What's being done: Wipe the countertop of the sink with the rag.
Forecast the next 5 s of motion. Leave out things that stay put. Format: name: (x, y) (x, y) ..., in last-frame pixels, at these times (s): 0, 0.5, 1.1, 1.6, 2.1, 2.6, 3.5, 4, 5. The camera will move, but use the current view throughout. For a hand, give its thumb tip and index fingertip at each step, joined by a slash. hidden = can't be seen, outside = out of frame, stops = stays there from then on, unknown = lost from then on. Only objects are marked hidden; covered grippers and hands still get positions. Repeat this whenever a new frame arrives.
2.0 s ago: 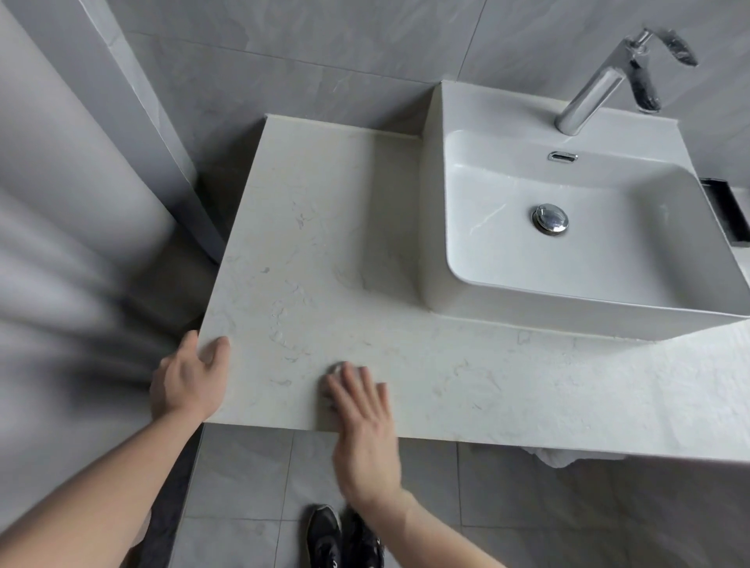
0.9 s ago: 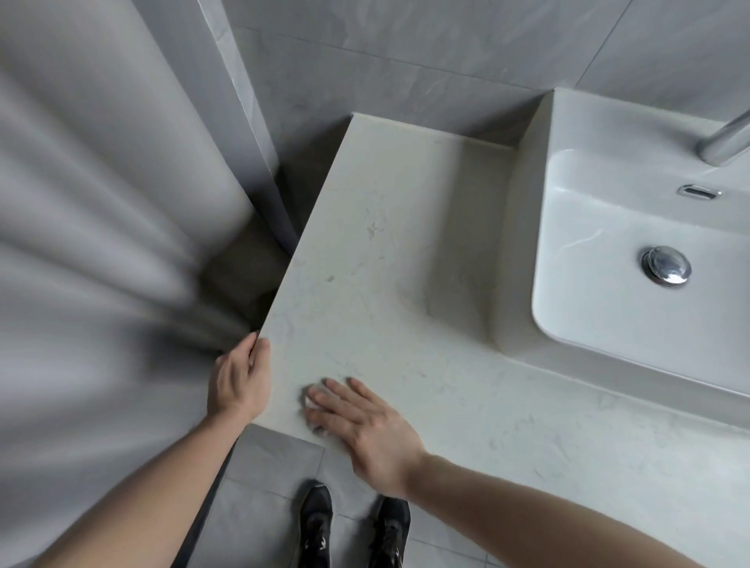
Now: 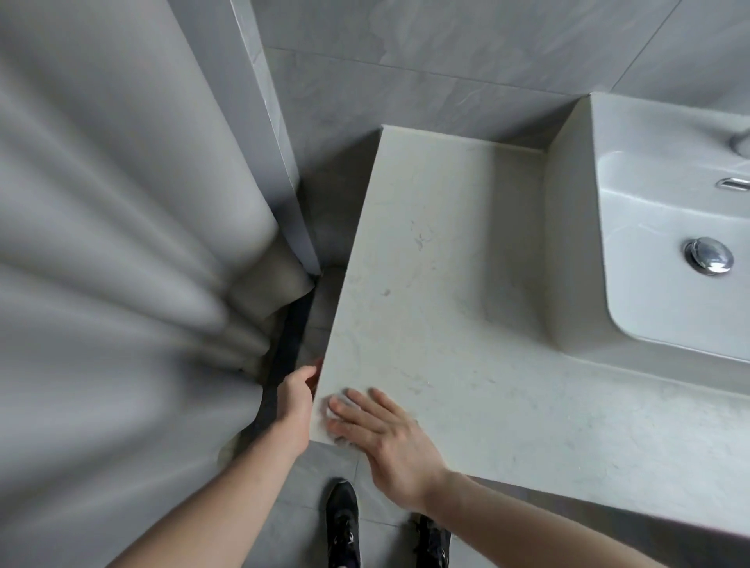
small grey rag: (337, 417) (432, 238) (435, 250) (394, 133) (376, 240) (418, 126) (460, 194) (467, 166) (513, 167)
left hand: (319, 369)/(338, 371) (344, 300)/(351, 296) (365, 246)/(348, 239) (363, 247)/(351, 241) (360, 248)/(349, 240) (361, 245)/(357, 241) stops
right hand: (370, 443)/(328, 416) (444, 261)/(428, 239) (449, 263)/(433, 244) (409, 152)/(393, 130) (392, 258)/(373, 236) (430, 149)/(414, 126) (475, 222)/(456, 195) (467, 184)/(464, 163) (516, 184)/(513, 164)

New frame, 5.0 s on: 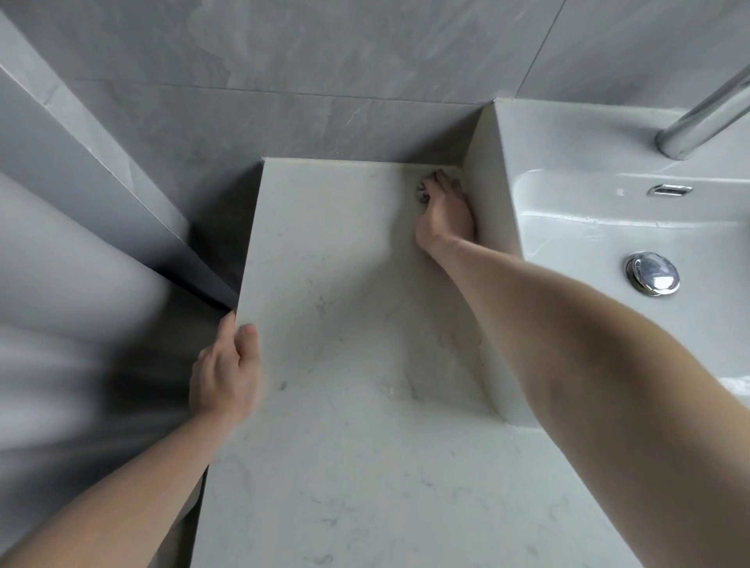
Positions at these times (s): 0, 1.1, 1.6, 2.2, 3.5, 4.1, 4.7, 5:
small grey rag: (425, 190) (342, 228) (319, 439) (378, 314) (311, 422) (444, 445) (571, 474) (532, 485)
left hand: (246, 325)/(244, 315) (245, 325)/(238, 318) (244, 322)/(238, 316) (244, 323)/(234, 314) (245, 326)/(244, 322) (242, 329)/(242, 330) (243, 329)/(241, 337) (243, 329)/(240, 341)
right hand: (432, 211)/(426, 186) (353, 263)/(335, 232) (361, 490)/(312, 445) (394, 351)/(374, 310) (338, 454)/(307, 422) (463, 505)/(444, 435) (579, 523)/(570, 463) (538, 547)/(525, 482)

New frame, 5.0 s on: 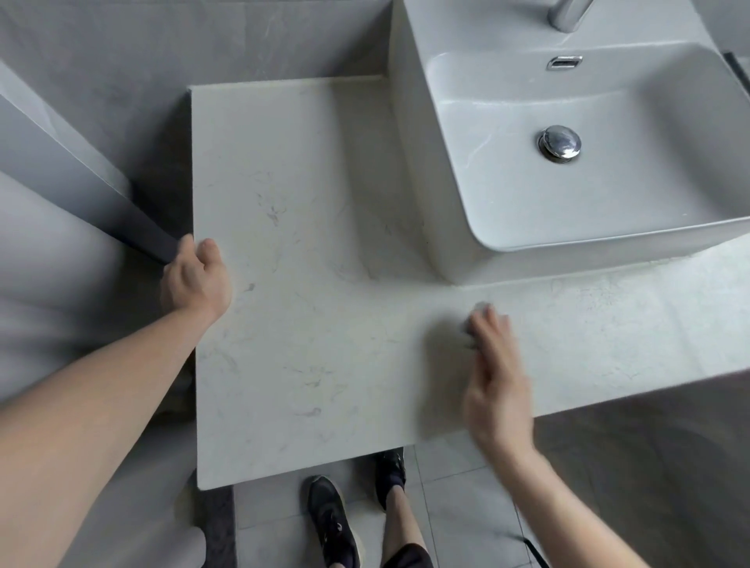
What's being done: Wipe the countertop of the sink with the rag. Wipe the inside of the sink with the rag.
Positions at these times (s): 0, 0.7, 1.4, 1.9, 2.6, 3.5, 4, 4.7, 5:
small grey rag: (476, 323) (500, 322) (417, 307) (349, 190) (291, 133) (516, 346) (620, 327) (634, 15) outside
left hand: (202, 243)/(203, 259) (203, 242)/(201, 256) (200, 242)/(202, 255) (202, 240)/(193, 243) (203, 237)/(201, 237) (261, 351)/(243, 315) (389, 347)/(384, 314) (471, 140)/(433, 129) (437, 124)/(408, 129)
right hand: (486, 369)/(469, 321) (501, 351)/(499, 313) (419, 336)/(417, 295) (354, 205)/(350, 181) (304, 159)/(291, 133) (548, 401)/(515, 331) (651, 364)/(608, 322) (656, 32)/(649, 41) outside

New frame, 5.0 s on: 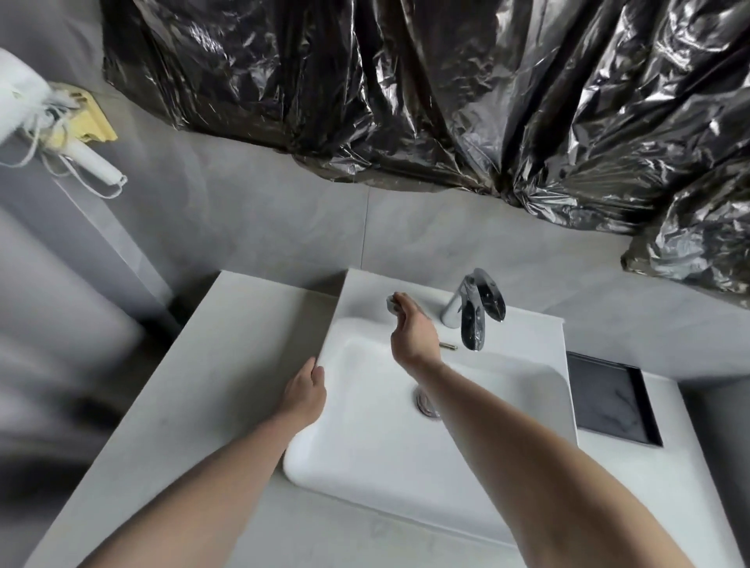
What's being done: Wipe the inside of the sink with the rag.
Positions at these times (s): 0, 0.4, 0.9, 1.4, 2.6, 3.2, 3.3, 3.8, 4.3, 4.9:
small grey rag: (394, 305) (350, 291) (413, 306) (339, 296) (496, 367) (337, 360) (341, 361) (344, 369) (396, 502) (542, 503)
left hand: (316, 367)/(310, 357) (317, 366)/(312, 365) (315, 371)/(310, 362) (317, 371)/(312, 367) (314, 375)/(307, 367) (317, 368)/(310, 366) (315, 371)/(308, 365) (315, 370)/(309, 365) (316, 370)/(309, 369) (316, 370)/(313, 388)
right hand: (407, 321)/(390, 310) (354, 316)/(339, 287) (418, 335)/(413, 298) (342, 322)/(325, 296) (495, 378)/(502, 364) (346, 382)/(331, 362) (355, 380)/(338, 357) (355, 397)/(331, 374) (409, 502)/(383, 498) (578, 523)/(545, 514)

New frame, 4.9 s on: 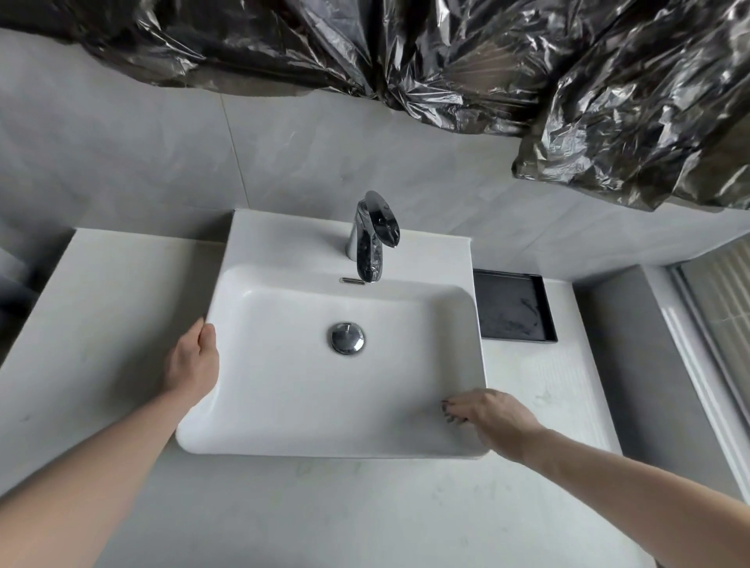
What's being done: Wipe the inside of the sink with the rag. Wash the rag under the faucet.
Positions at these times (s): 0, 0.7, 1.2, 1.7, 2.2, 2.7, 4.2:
small grey rag: (451, 411) (414, 310) (389, 309) (476, 250) (409, 249) (449, 286) (412, 330)
left hand: (204, 329)/(204, 349) (204, 327)/(206, 341) (208, 323)/(198, 326) (208, 324)/(207, 333) (205, 327)/(200, 332) (207, 330)/(198, 325) (384, 212)/(391, 226)
right hand: (481, 421)/(454, 420) (411, 325)/(400, 313) (398, 317)/(384, 321) (490, 263)/(475, 251) (411, 282)/(392, 267) (475, 315)/(445, 302) (406, 309)/(402, 323)

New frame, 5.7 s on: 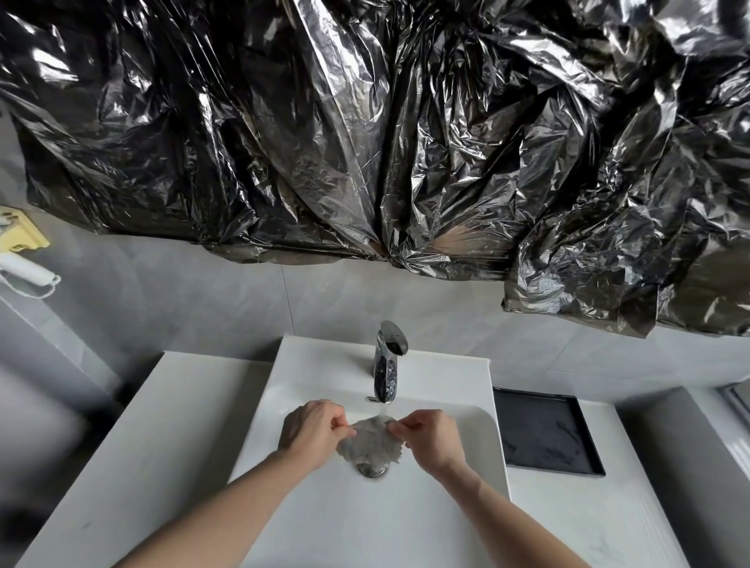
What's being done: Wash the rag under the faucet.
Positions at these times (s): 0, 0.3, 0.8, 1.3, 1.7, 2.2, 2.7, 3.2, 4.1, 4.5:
small grey rag: (371, 443) (370, 424) (371, 437) (394, 435) (380, 424) (369, 424) (380, 422) (380, 431) (416, 450) (403, 465)
left hand: (356, 426)/(338, 430) (346, 413)/(346, 416) (336, 431)/(336, 424) (379, 420)/(375, 426) (369, 419)/(376, 409) (358, 429)/(366, 425) (358, 399)/(357, 409) (382, 381)/(405, 344) (367, 416)/(404, 381) (372, 487)/(407, 432)
right hand: (391, 425)/(396, 437) (401, 429)/(405, 430) (393, 412)/(388, 422) (410, 416)/(407, 425) (376, 451)/(376, 432) (380, 449)/(382, 445) (369, 428)/(382, 445) (374, 442)/(373, 451) (408, 470)/(418, 469) (395, 493)/(395, 477)

